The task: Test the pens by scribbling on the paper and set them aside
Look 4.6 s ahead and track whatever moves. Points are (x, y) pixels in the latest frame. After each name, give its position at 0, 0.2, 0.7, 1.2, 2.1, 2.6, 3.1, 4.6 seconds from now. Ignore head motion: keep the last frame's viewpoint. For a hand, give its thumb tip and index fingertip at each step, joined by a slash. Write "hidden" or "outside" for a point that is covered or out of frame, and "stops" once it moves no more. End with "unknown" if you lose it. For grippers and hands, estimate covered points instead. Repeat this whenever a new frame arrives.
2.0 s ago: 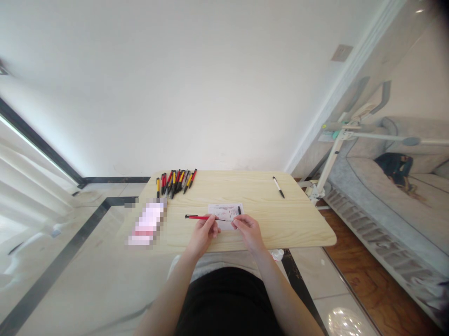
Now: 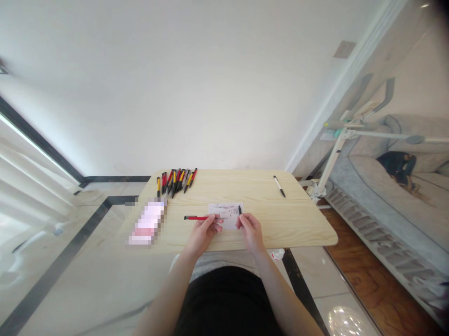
right hand: (243, 217)/(239, 221) (244, 216)/(242, 224) (245, 211)/(239, 210) (241, 214)/(237, 214) (249, 208)/(243, 211) (251, 210)/(245, 207) (248, 212)/(245, 206) (248, 212)/(244, 210)

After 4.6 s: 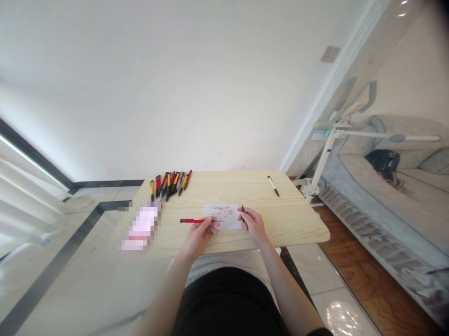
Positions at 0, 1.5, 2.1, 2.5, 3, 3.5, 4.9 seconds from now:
right hand: (243, 213)/(239, 211) (242, 214)/(237, 212) (242, 216)/(239, 217) (243, 217)/(239, 217) (243, 218)/(238, 219) (244, 221)/(239, 223) (240, 212)/(237, 213)

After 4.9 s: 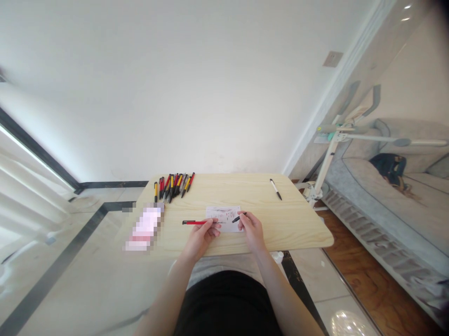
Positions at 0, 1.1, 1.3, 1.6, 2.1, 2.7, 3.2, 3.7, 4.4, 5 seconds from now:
black pen grip section: (237, 218) (232, 219) (232, 220) (231, 221) (226, 223) stops
right hand: (243, 215)/(239, 215) (239, 219)/(235, 217) (238, 220)/(235, 218) (238, 220)/(234, 218) (232, 223)/(230, 221) stops

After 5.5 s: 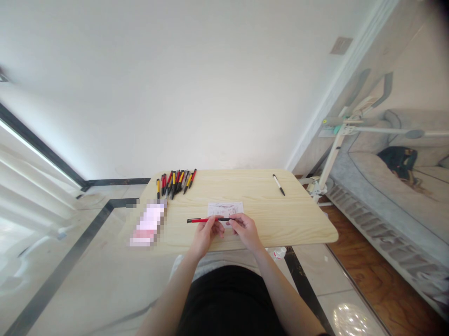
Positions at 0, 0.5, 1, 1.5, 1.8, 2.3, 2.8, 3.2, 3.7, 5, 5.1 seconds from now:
right hand: (232, 222)/(230, 219) (231, 222)/(229, 219) (230, 221)/(229, 220) (230, 221)/(228, 220) (231, 221)/(228, 223) (231, 220)/(229, 228) (227, 226)/(227, 220) (228, 224)/(226, 223) (230, 221)/(228, 230) stops

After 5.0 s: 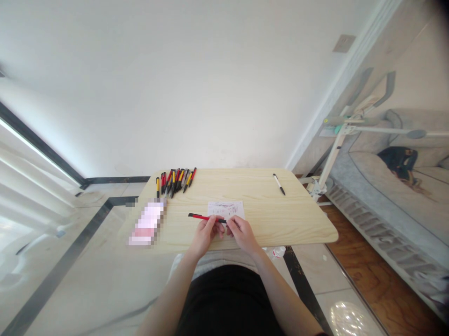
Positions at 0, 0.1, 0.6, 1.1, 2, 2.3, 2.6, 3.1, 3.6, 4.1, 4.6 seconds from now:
left hand: (215, 217)/(224, 219) (214, 216)/(224, 219) (213, 216)/(222, 218) (213, 215)/(217, 218) (213, 216)/(215, 226) stops

